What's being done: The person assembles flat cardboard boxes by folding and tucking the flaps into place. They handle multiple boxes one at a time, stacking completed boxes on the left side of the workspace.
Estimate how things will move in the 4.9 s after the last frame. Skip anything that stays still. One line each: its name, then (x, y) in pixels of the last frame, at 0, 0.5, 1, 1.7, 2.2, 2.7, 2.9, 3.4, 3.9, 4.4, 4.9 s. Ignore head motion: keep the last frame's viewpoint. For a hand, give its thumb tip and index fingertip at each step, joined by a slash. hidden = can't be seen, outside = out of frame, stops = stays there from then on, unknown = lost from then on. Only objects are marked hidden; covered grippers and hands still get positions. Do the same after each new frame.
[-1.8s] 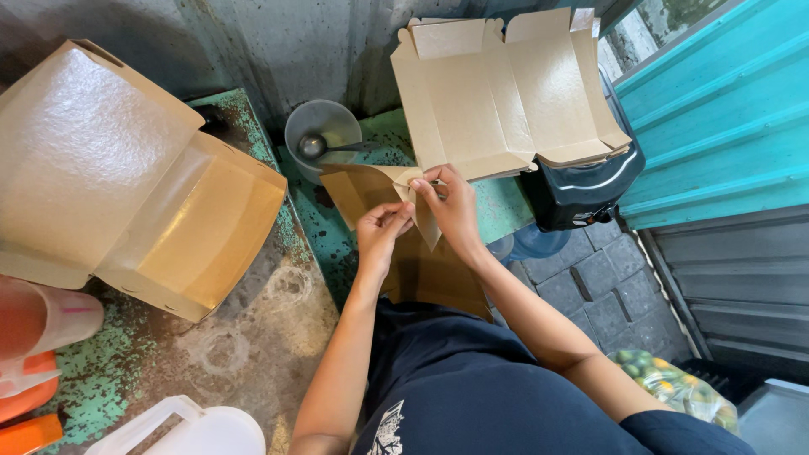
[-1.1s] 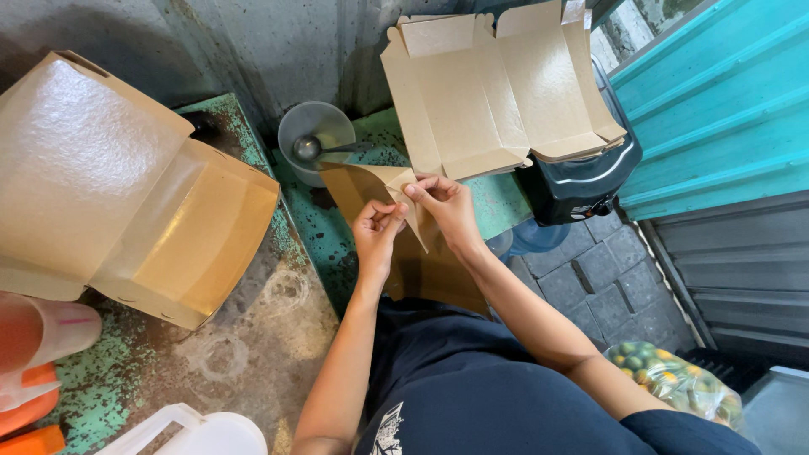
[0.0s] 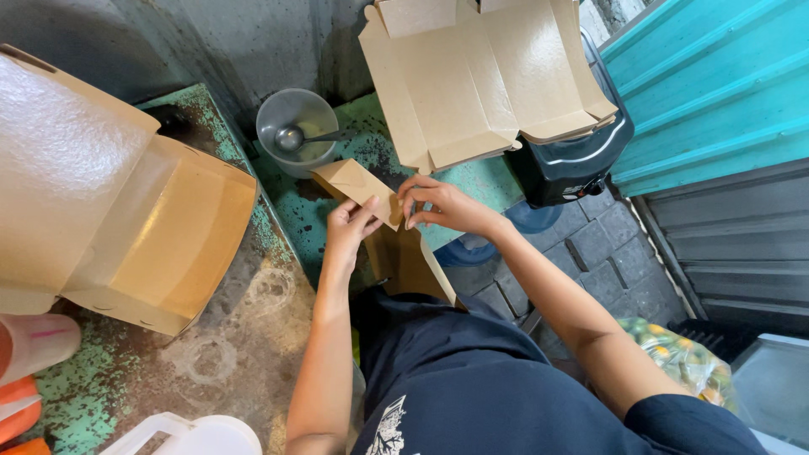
brown cardboard clamshell box: (389, 227) (379, 223) (392, 220) (396, 218) (395, 214) (397, 251) (406, 267) (477, 237) (444, 238) (442, 237) (403, 251)
left hand: (371, 199)/(374, 196) (369, 200)/(372, 195) (396, 213)/(394, 199) (398, 216)/(399, 203) (401, 216)/(400, 200) (370, 304)/(380, 276) (363, 330)/(381, 300) (366, 200)/(378, 167) (416, 222)/(426, 221) (401, 237)/(400, 235) (410, 266)/(407, 262)
right hand: (409, 224)/(409, 214) (395, 205)/(392, 200) (417, 212)/(425, 214) (419, 214)/(431, 212) (414, 216)/(426, 215) (455, 202)/(433, 203) (455, 213)/(433, 224) (465, 266)/(479, 218) (437, 264)/(445, 222) (467, 220)/(486, 197) (431, 242)/(407, 217)

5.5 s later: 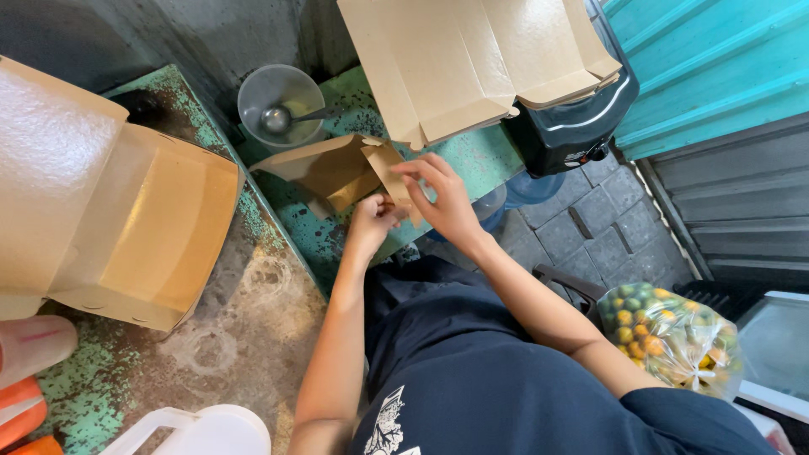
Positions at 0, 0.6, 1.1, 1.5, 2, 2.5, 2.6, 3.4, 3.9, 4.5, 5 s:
brown cardboard clamshell box: (348, 177) (350, 182) (348, 184) (348, 183) (347, 184) (352, 184) (356, 183) (373, 197) (364, 202) (374, 202) (377, 199)
left hand: (409, 208)/(400, 211) (398, 205)/(394, 201) (400, 208)/(399, 210) (401, 208)/(404, 209) (395, 203)/(387, 189) (399, 208)/(390, 189) (401, 210)/(394, 192) (406, 210)/(403, 206) (401, 222)/(399, 218) (402, 217)/(389, 206) (411, 210)/(398, 205)
right hand: (407, 181)/(396, 168) (409, 231)/(413, 213) (416, 213)/(420, 214) (421, 209)/(424, 214) (420, 211)/(423, 210) (415, 216)/(421, 212) (413, 218)/(422, 216) (410, 194)/(414, 198) (409, 198)/(418, 202) (409, 204)/(421, 210) (418, 200)/(428, 205)

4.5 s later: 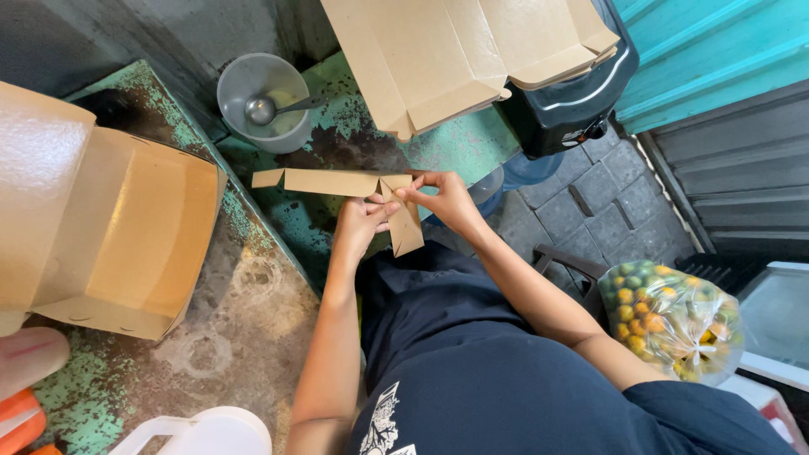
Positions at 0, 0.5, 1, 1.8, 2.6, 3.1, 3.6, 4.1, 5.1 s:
brown cardboard clamshell box: (367, 192) (369, 188) (361, 181) (355, 174) (357, 162) (383, 193) (388, 207) (396, 217) (403, 217)
left hand: (396, 206)/(382, 194) (405, 198)/(391, 193) (402, 193)/(388, 185) (418, 207)/(408, 202) (377, 163)/(382, 154) (405, 180)/(400, 180) (396, 171)/(388, 147) (385, 163)/(381, 172) (407, 178)/(402, 187)
right hand: (401, 193)/(415, 197) (411, 187)/(421, 192) (415, 181)/(419, 182) (382, 193)/(388, 144) (397, 195)/(393, 143) (392, 140)/(387, 130) (393, 156)/(374, 138) (413, 164)/(394, 133) (420, 168)/(420, 162)

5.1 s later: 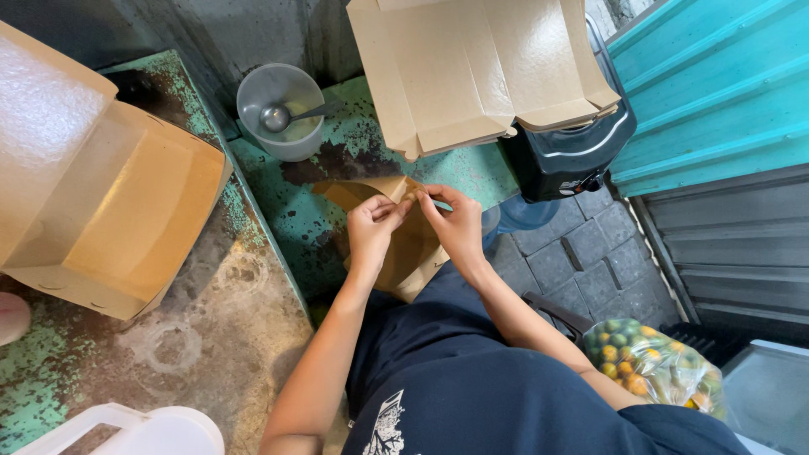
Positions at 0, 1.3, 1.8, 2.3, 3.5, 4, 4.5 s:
brown cardboard clamshell box: (398, 240) (398, 237) (397, 230) (390, 230) (378, 176) (402, 195) (410, 202)
left hand: (407, 203)/(401, 211) (403, 195)/(403, 202) (399, 196)/(404, 199) (400, 196)/(406, 200) (415, 197)/(411, 192) (422, 223)/(417, 218) (398, 194)/(396, 203)
right hand: (422, 194)/(423, 189) (423, 196)/(418, 186) (414, 195)/(414, 181) (413, 201)/(413, 191) (443, 236)/(443, 183) (436, 203)/(429, 193) (429, 208)/(429, 198)

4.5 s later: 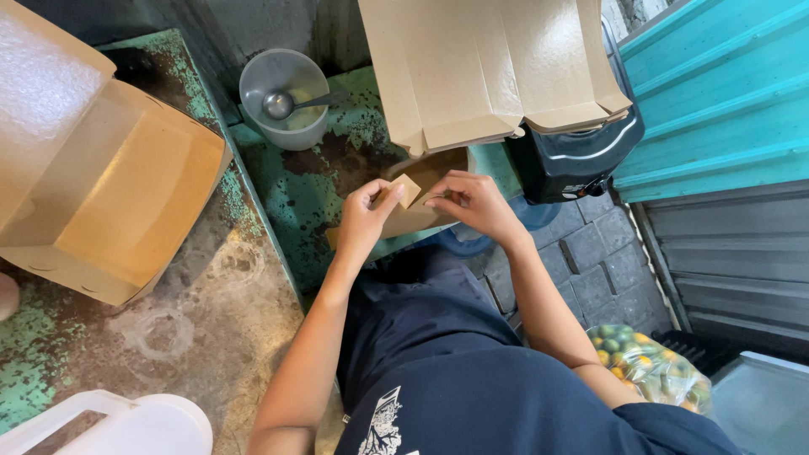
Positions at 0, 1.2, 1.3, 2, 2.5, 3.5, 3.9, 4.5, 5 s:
brown cardboard clamshell box: (411, 198) (415, 186) (416, 185) (420, 188) (424, 198) (353, 269) (299, 120) (198, 100) (190, 105)
left hand: (400, 190)/(397, 198) (418, 218)/(423, 211) (418, 218)/(424, 212) (423, 218)/(424, 210) (422, 202)/(411, 188) (198, 183)/(185, 138) (202, 185)/(182, 116) (89, 145)/(96, 125) (84, 158)/(102, 141)
right hand: (430, 205)/(431, 196) (433, 229)/(432, 222) (434, 229)/(431, 220) (440, 225)/(440, 217) (432, 212)/(435, 211) (483, 284)/(473, 261) (406, 252)/(368, 258) (308, 65)/(294, 0) (199, 7)/outside

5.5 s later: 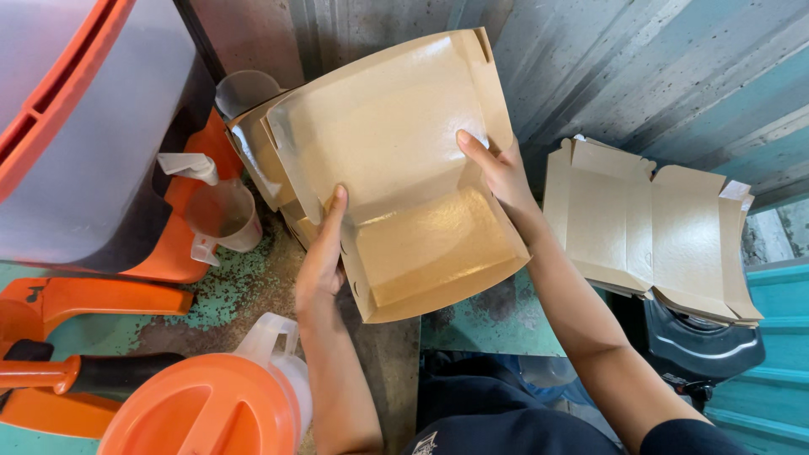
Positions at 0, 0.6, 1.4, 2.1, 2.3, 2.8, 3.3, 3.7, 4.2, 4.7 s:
brown cardboard clamshell box: (398, 183) (388, 186) (327, 161) (332, 163) (332, 170) (335, 181) (317, 177) (320, 180) (338, 188) (338, 188)
left hand: (337, 192)/(337, 193) (327, 196)/(330, 189) (271, 201)/(279, 208) (281, 210)/(274, 200) (281, 217)/(260, 199) (282, 219)/(253, 204) (275, 223)/(253, 217) (283, 212)/(249, 203) (540, 244)/(522, 221) (535, 255)/(510, 227)
right hand: (465, 141)/(469, 109) (428, 169)/(443, 97) (367, 148)/(357, 129) (377, 153)/(367, 138) (372, 160)/(356, 145) (402, 166)/(384, 150) (421, 178)/(400, 157) (627, 237)/(634, 216) (705, 290)/(737, 289) (745, 299)/(753, 287)

